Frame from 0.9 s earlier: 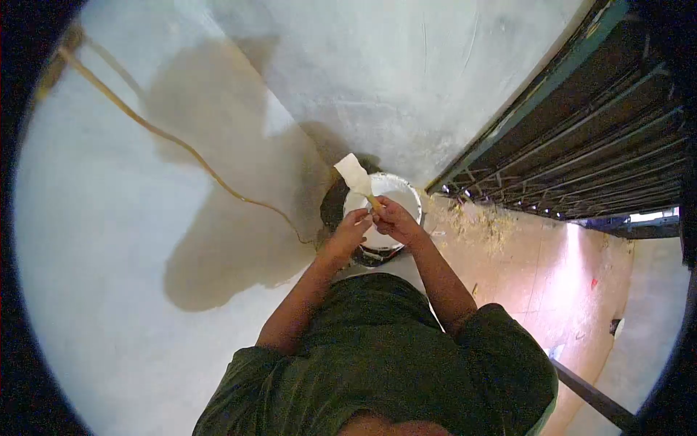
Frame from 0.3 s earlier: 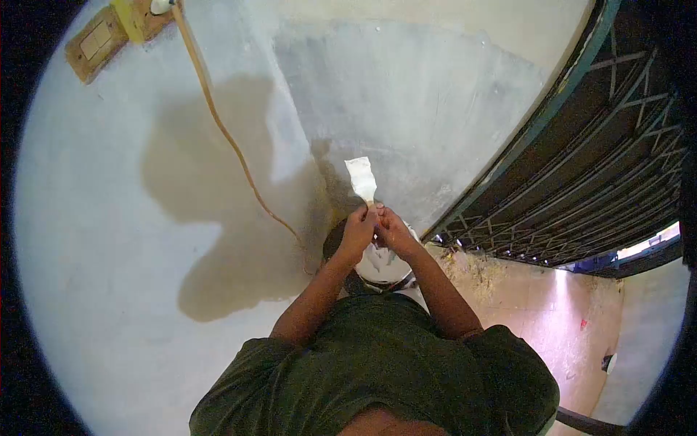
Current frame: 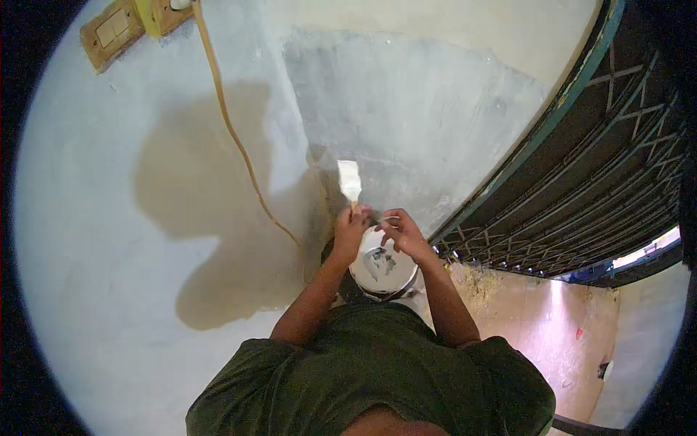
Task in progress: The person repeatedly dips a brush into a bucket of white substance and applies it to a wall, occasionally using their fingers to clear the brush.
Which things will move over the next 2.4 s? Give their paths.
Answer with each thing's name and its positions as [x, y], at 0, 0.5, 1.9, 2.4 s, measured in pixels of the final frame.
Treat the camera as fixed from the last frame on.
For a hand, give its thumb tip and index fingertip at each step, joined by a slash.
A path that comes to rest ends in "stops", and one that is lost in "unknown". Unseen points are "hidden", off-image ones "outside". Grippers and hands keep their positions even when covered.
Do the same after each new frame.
paintbrush with wooden handle: [351, 185] [341, 171] [362, 140] [355, 83]
left hand: [361, 208]/[368, 209] [350, 195]/[349, 194] [358, 151]/[359, 156] [353, 107]/[358, 114]
right hand: [383, 225]/[385, 216] [395, 222]/[394, 220] [387, 208]/[386, 212] [386, 191]/[383, 195]

